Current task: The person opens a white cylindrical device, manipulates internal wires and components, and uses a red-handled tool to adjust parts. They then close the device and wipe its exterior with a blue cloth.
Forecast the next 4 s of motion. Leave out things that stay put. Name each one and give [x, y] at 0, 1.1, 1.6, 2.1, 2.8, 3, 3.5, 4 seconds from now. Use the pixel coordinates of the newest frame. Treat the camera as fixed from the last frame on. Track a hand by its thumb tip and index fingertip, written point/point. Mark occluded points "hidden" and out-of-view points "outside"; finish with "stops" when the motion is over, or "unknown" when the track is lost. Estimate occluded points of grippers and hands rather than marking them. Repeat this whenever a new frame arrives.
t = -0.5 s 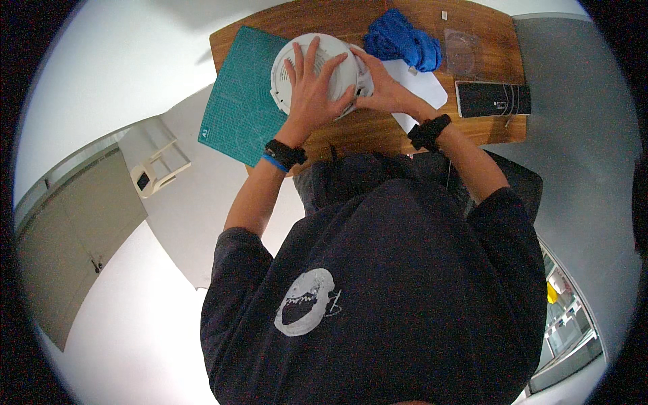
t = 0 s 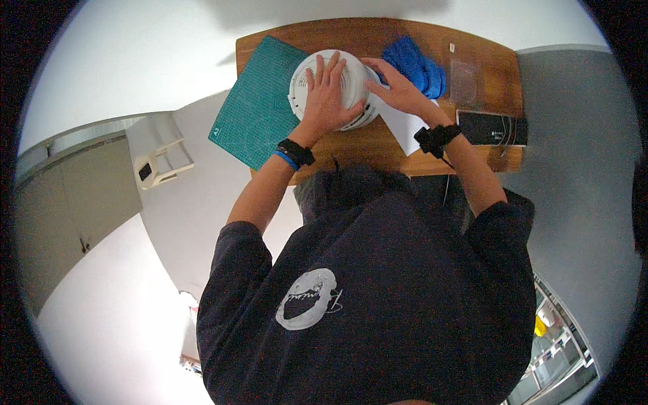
white cylindrical rice cooker: [333, 90] [327, 92] [333, 93] [334, 95] [346, 94] [349, 93] [350, 87] [347, 85]
left hand: [364, 101]/[348, 62] [366, 103]/[340, 62] [343, 93]/[319, 60] [325, 102]/[293, 64] [329, 127]/[325, 75] [327, 128]/[341, 79] [337, 121]/[333, 74] [337, 122]/[332, 71]
right hand: [364, 87]/[362, 61] [339, 83]/[354, 84] [378, 83]/[381, 87] [374, 90]/[372, 92] [359, 92]/[357, 52] [361, 86]/[362, 53] [409, 78]/[413, 66] [338, 75]/[340, 52]

